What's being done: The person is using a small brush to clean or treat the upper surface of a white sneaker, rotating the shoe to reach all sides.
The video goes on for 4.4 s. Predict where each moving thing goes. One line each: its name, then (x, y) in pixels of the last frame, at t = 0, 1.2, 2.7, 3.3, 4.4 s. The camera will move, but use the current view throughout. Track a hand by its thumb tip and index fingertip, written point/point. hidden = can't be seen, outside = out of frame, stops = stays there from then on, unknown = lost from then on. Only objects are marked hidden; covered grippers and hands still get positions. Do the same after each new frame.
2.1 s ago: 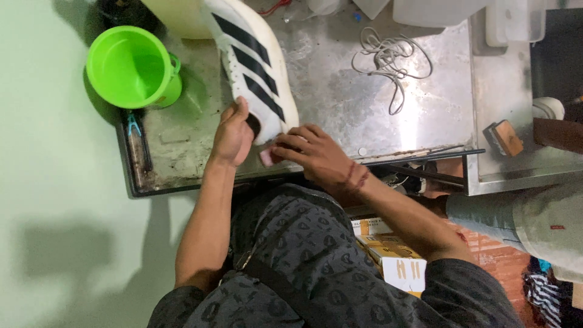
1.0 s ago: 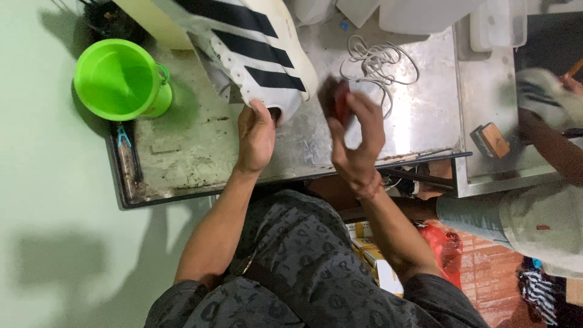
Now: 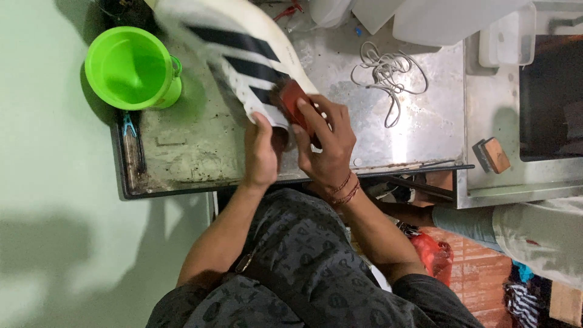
white sneaker with black stripes: (248, 59) (282, 76) (265, 99) (249, 90) (218, 86)
red-brown handled shoe brush: (293, 103) (290, 130) (316, 112) (269, 115) (297, 76)
left hand: (283, 110)/(294, 99) (275, 91)/(275, 91) (221, 114)/(230, 96) (228, 126)/(244, 99) (194, 125)/(197, 89)
right hand: (297, 124)/(298, 104) (296, 139)/(290, 124) (285, 104)/(300, 100) (268, 127)/(274, 90) (296, 97)/(298, 68)

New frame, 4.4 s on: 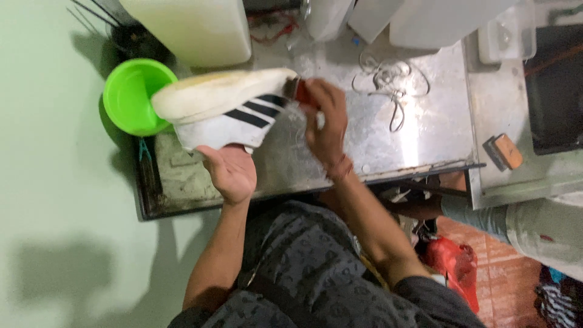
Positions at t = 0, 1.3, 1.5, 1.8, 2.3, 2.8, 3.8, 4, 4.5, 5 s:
white sneaker with black stripes: (228, 108) (221, 104) (231, 93) (245, 80) (267, 74) (267, 77) (253, 75) (255, 70) (251, 75) (246, 76)
red-brown handled shoe brush: (301, 92) (290, 99) (249, 117) (294, 100) (283, 121) (316, 88) (323, 81) (285, 95) (279, 98) (298, 91)
left hand: (208, 144)/(208, 112) (185, 141)/(218, 117) (204, 133)/(230, 103) (217, 124)/(240, 87) (236, 117)/(258, 75) (265, 117)/(271, 85) (205, 96)/(227, 61) (203, 100)/(231, 66) (206, 106)/(230, 73) (214, 102)/(240, 69)
right hand: (301, 112)/(301, 85) (289, 116)/(291, 91) (259, 135)/(255, 111) (296, 116)/(307, 95) (298, 127)/(306, 111) (317, 104)/(334, 81) (315, 96)/(324, 70) (293, 115)/(289, 88) (287, 118)/(285, 91) (299, 105)/(306, 86)

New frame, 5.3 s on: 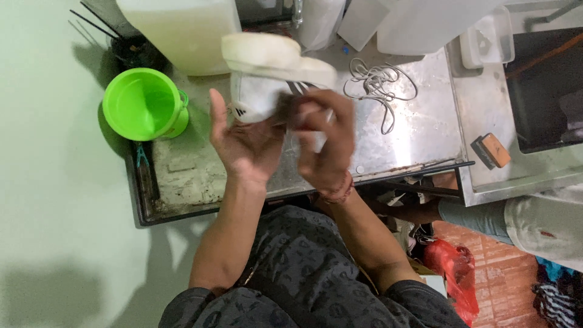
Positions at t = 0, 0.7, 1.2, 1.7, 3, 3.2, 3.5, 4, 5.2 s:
white sneaker with black stripes: (269, 76) (258, 73) (267, 83) (239, 95) (196, 114) (175, 103) (170, 100) (152, 105) (155, 105)
red-brown handled shoe brush: (293, 111) (334, 89) (325, 107) (310, 110) (271, 127) (309, 102) (280, 106) (283, 96) (284, 95)
left hand: (223, 94)/(253, 76) (237, 98)/(251, 72) (274, 117)/(280, 100) (286, 127)/(289, 129) (254, 139)/(249, 118) (224, 130)/(232, 113) (237, 124)/(242, 107) (213, 129)/(226, 120) (184, 141)/(220, 150)
right hand: (298, 120)/(307, 99) (329, 100)/(339, 82) (325, 123)/(337, 101) (319, 127)/(317, 105) (283, 140)/(284, 117) (304, 114)/(310, 97) (286, 124)/(282, 100) (292, 118)/(286, 85) (292, 111)/(287, 89)

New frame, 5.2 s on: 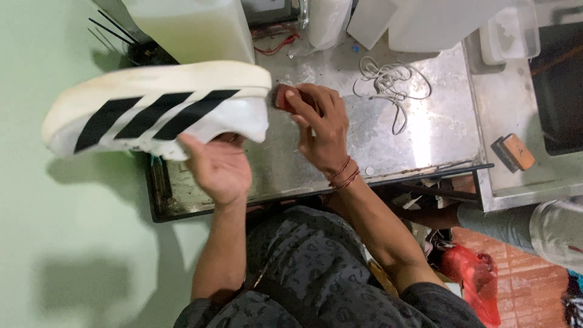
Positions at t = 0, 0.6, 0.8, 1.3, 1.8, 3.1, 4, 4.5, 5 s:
white sneaker with black stripes: (162, 109) (171, 95) (207, 91) (191, 97) (186, 103) (211, 101) (246, 95) (238, 97) (260, 95)
red-brown handled shoe brush: (286, 98) (301, 84) (269, 86) (248, 109) (256, 120) (258, 107) (286, 121) (293, 117) (321, 108)
left hand: (191, 144)/(224, 152) (183, 133)/(194, 101) (213, 109)/(219, 100) (206, 111)/(202, 100) (205, 120)/(197, 107) (199, 115)/(196, 100) (212, 110)/(222, 98) (207, 107)/(217, 98) (227, 96)/(244, 87)
right hand: (295, 115)/(289, 93) (304, 100)/(312, 72) (273, 103)/(273, 74) (269, 131)/(262, 107) (264, 142)/(258, 116) (263, 120)/(263, 99) (290, 125)/(295, 109) (290, 124)/(293, 110) (309, 125)/(324, 107)

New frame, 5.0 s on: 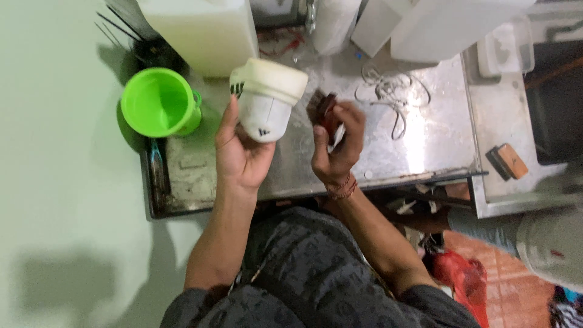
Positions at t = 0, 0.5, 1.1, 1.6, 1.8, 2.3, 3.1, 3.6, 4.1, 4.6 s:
white sneaker with black stripes: (266, 98) (282, 91) (291, 93) (285, 104) (280, 96) (282, 111) (254, 88) (268, 92) (288, 116) (283, 117)
red-brown handled shoe brush: (326, 113) (368, 122) (337, 81) (331, 80) (301, 130) (312, 105) (288, 126) (306, 147) (345, 113) (358, 127)
left hand: (235, 97)/(251, 90) (312, 124)/(306, 107) (299, 164)/(299, 150) (285, 170)/(285, 156) (279, 168)/(275, 167) (274, 178)/(266, 178) (281, 153)/(279, 154) (298, 148)/(299, 134) (318, 140)/(303, 121) (276, 131)/(272, 120)
right hand: (314, 129)/(329, 112) (357, 136)/(377, 118) (327, 94)/(340, 76) (323, 93)/(335, 77) (294, 138)/(305, 124) (314, 108)/(321, 92) (293, 134)/(291, 118) (317, 154)/(308, 143) (339, 123)/(348, 105) (346, 139)/(356, 125)

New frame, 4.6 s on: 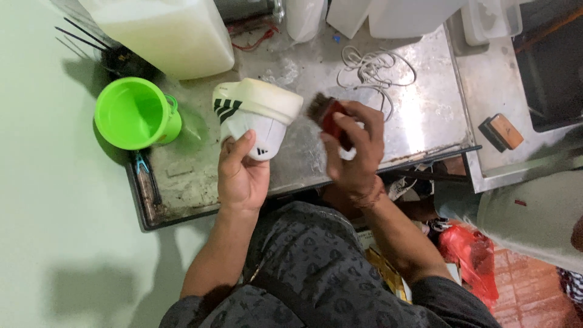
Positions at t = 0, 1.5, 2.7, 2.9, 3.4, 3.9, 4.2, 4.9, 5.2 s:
white sneaker with black stripes: (255, 114) (206, 133) (204, 126) (200, 128) (194, 130) (232, 137) (233, 138) (223, 138) (243, 128)
red-brown handled shoe brush: (332, 118) (217, 117) (288, 63) (247, 105) (270, 93) (303, 108) (299, 107) (275, 98) (301, 90)
left hand: (249, 130)/(244, 119) (226, 147)/(223, 139) (198, 144)/(182, 130) (191, 148)/(185, 136) (164, 146)/(172, 132) (214, 147)/(220, 144) (247, 142)/(240, 140) (210, 138)/(214, 134) (217, 137)/(236, 132)
right hand: (321, 132)/(329, 115) (226, 133)/(221, 109) (285, 82)/(285, 64) (258, 116)/(248, 100) (283, 109)/(276, 92) (309, 101)/(311, 91) (305, 101)/(306, 91) (285, 104)/(282, 86) (300, 102)/(305, 85)

